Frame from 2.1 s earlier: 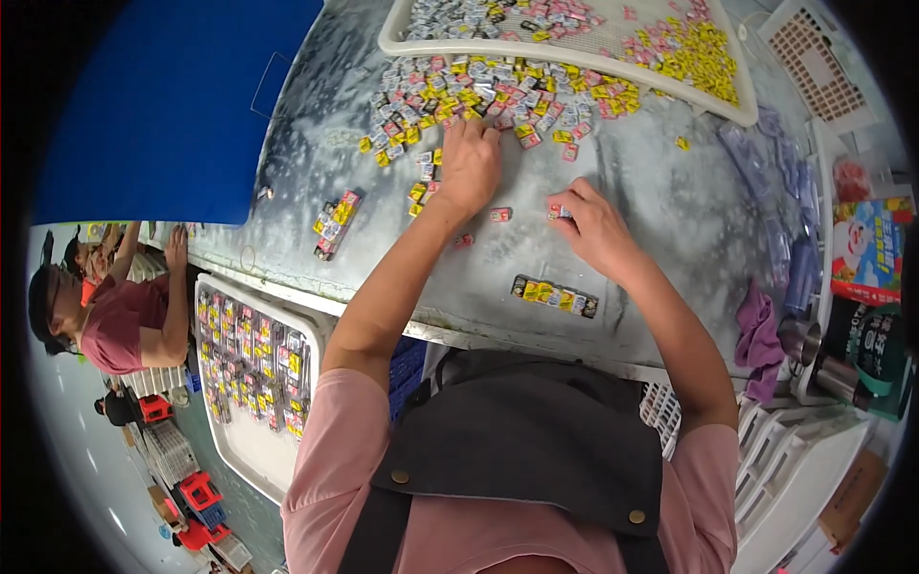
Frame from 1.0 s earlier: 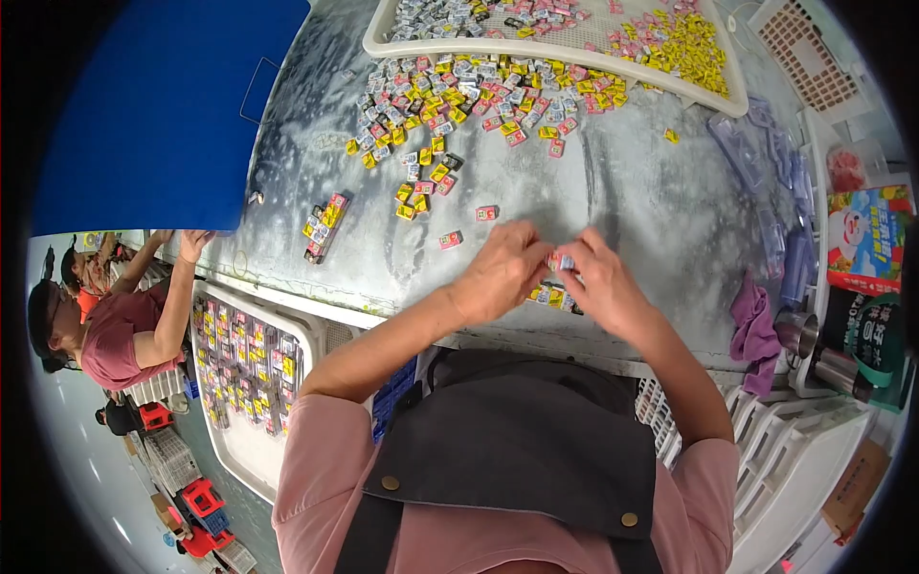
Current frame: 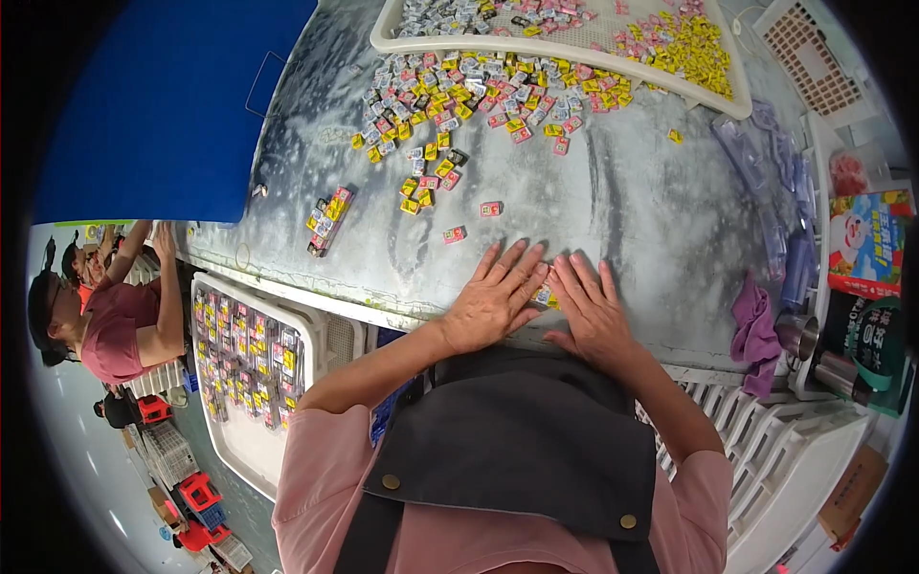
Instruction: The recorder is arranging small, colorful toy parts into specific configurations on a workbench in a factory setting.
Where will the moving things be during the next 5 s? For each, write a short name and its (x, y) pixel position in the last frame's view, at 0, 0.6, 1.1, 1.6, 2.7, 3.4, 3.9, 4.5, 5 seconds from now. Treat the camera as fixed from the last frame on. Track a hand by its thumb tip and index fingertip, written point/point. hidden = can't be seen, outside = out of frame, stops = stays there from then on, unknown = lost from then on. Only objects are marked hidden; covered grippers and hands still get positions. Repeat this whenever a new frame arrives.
clear blister pack filled with colorful pieces: (546, 296) (522, 303) (346, 259) (325, 232) (327, 218) stops
large white mesh tray of sorted pieces: (572, 17) (572, 17) (572, 17) (572, 17) (572, 17) (572, 17) (572, 17) (572, 17) outside
empty clear plastic blister pack: hidden hidden hidden hidden (787, 237) (544, 252) (545, 271) stops
small pink and white wrapped pieces: (548, 275) (542, 278) (364, 229) (328, 221) (313, 214) stops
left hand: (536, 310)/(548, 265) (469, 291)/(468, 287) (297, 297)/(304, 296) (278, 272)/(289, 277) (525, 243)/(520, 235) (491, 267)/(487, 252) (480, 174)/(437, 135) (526, 101)/(507, 65) (458, 17)/(446, 1)
right hand: (548, 331)/(558, 275) (559, 324)/(557, 326) (355, 241)/(361, 244) (317, 203)/(326, 203) (791, 238)/(799, 233) (582, 244)/(585, 239) (541, 126)/(548, 87) (552, 101)/(551, 78) (659, 30)/(673, 23)

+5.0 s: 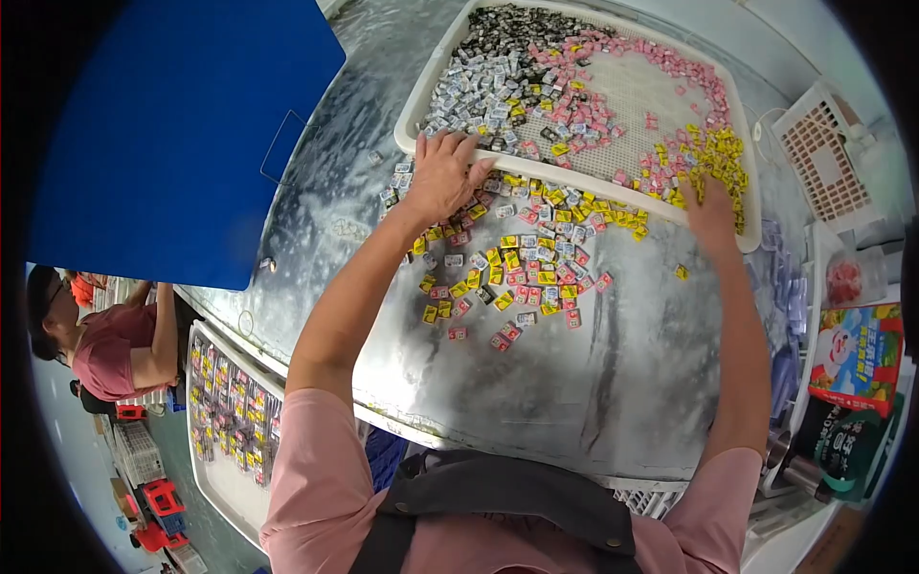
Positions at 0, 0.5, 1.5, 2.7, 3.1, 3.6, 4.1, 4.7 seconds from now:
large white mesh tray of sorted pieces: (592, 108) (589, 104) (589, 104) (589, 104) (591, 104) (583, 88) (554, 72) (528, 64)
handful of yellow wrapped pieces: (704, 175) (669, 170) (623, 153) (585, 251) (604, 256) stops
left hand: (487, 163)/(476, 135) (488, 148)/(476, 130) (616, 120)/(608, 143) (584, 213)/(580, 212) (469, 171)/(465, 143) (479, 144)/(476, 118) (459, 146)/(451, 122) (430, 139)/(425, 113)
right hand: (686, 186)/(701, 175) (659, 146)/(656, 150) (641, 125)/(640, 143) (598, 196)/(598, 193) (657, 208)/(633, 227) (659, 168)/(637, 181) (648, 131)/(628, 147) (601, 146)/(603, 132)

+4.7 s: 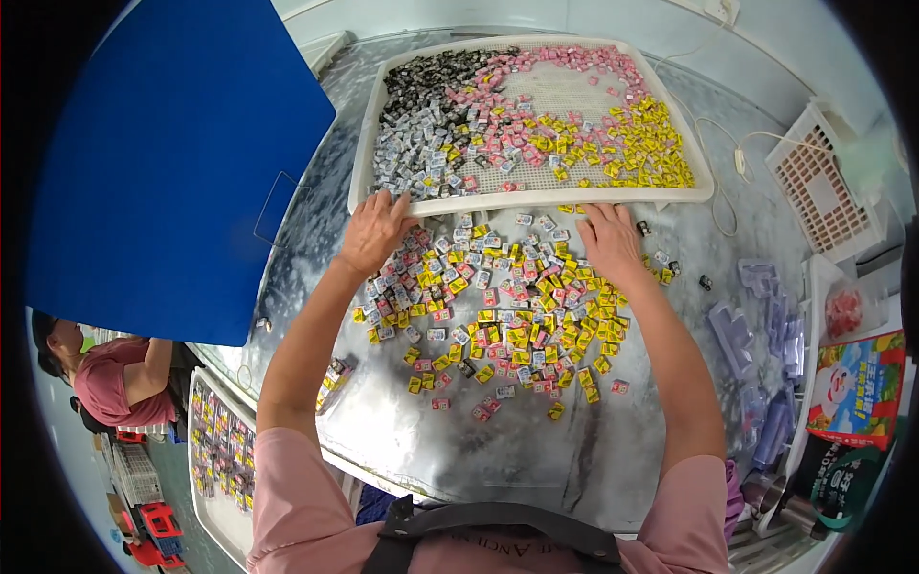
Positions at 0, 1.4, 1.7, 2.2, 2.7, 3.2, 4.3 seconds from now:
large white mesh tray of sorted pieces: (520, 121) (530, 109) (530, 109) (530, 109) (530, 109) (516, 107) (462, 117)
left hand: (411, 221)/(406, 193) (436, 201)/(431, 183) (458, 210)/(460, 191) (502, 260)/(500, 227) (533, 294)/(536, 256) (395, 194)/(395, 163) (374, 228)/(356, 199)
right hand: (584, 223)/(587, 205) (569, 213)/(571, 195) (591, 217)/(602, 200) (636, 238)/(644, 218) (684, 265)/(700, 257) (528, 274)/(537, 248) (468, 284)/(473, 258)

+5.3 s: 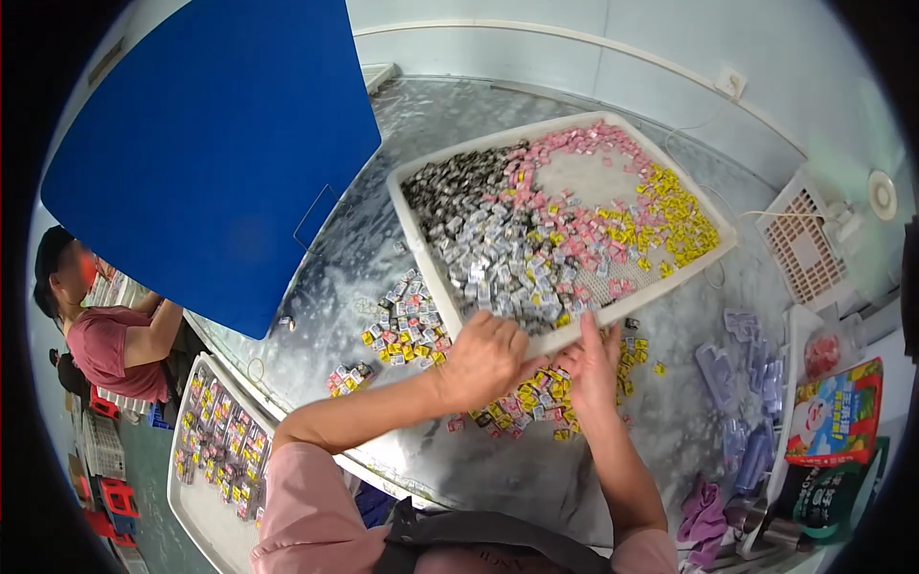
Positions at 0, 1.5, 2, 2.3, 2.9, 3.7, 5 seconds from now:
large white mesh tray of sorted pieces: (557, 222) (546, 166) (565, 197) stops
handful of black wrapped pieces: hidden (522, 210) (522, 210) (522, 210) (527, 218) (521, 217) (538, 370)
left hand: (542, 362)/(514, 350) (423, 214)/(415, 240) (476, 192)/(469, 185) (505, 207)/(492, 199) (516, 198)/(504, 204) (517, 193)/(517, 197) (495, 169)/(485, 159)
right hand: (589, 316)/(606, 312) (668, 190)/(661, 189) (625, 216)/(625, 208) (565, 233)/(569, 233) (537, 208)/(540, 208) (529, 191)/(527, 208) (534, 223)/(554, 206)

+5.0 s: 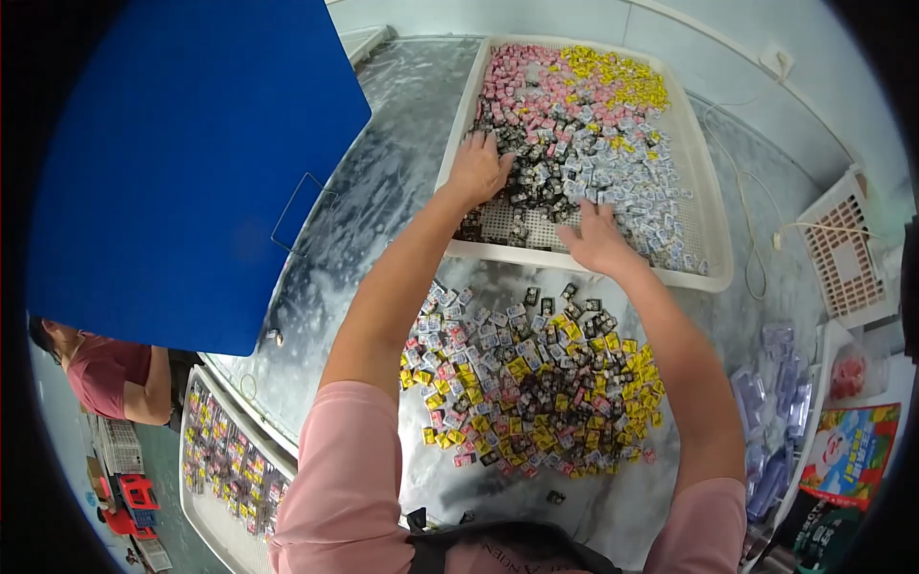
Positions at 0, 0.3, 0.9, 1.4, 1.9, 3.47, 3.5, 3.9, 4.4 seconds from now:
handful of black wrapped pieces: (528, 181) (539, 185) (533, 211) (559, 232) (601, 381) (566, 505) stops
left hand: (508, 153)/(495, 139) (530, 155)/(520, 141) (526, 173)/(512, 181) (557, 195)/(560, 208) (603, 319)/(596, 319) (531, 531)/(531, 523) (528, 532)/(528, 525) (524, 539)/(518, 532) (517, 522)/(512, 513)
right hand: (561, 228)/(587, 203) (561, 186)/(581, 163) (553, 189)/(565, 204) (563, 196)/(557, 211) (615, 324)/(601, 326) (572, 538)/(579, 536) (573, 540)/(580, 538) (543, 569)/(547, 570) (554, 557)/(561, 553)

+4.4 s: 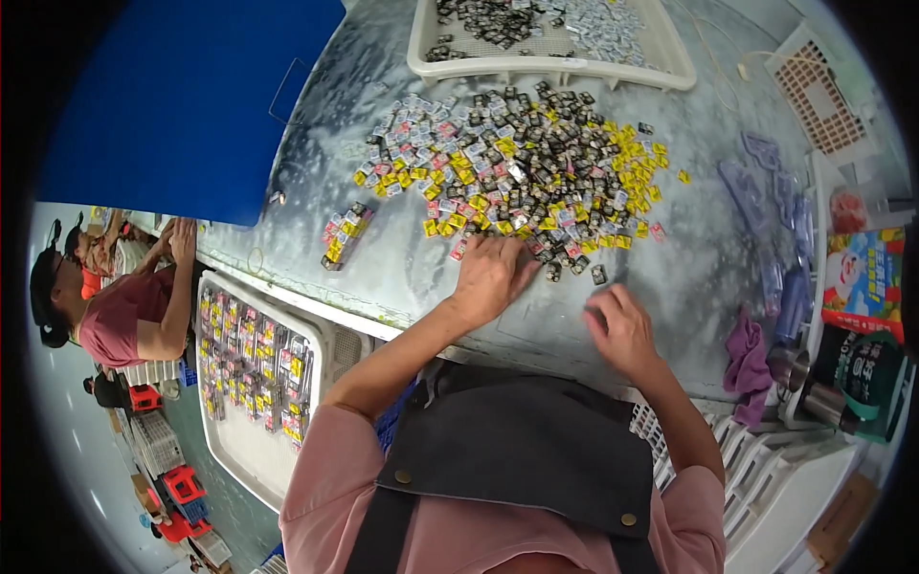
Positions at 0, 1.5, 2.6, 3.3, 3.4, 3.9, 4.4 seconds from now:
small black and white wrapped piece: hidden hidden (581, 254) (605, 243) (600, 247) (579, 244) (577, 240)
left hand: (535, 268)/(525, 252) (548, 255)/(538, 224) (497, 254)/(497, 234) (587, 251)/(583, 227) (577, 247)/(575, 225) (559, 243)/(560, 229) (556, 240)/(564, 216)
right hand: (588, 315)/(594, 305) (584, 275)/(593, 258) (596, 242)/(599, 235) (604, 250)/(610, 237) (604, 255)/(607, 237) (577, 256)/(584, 235) (581, 250)/(582, 229)

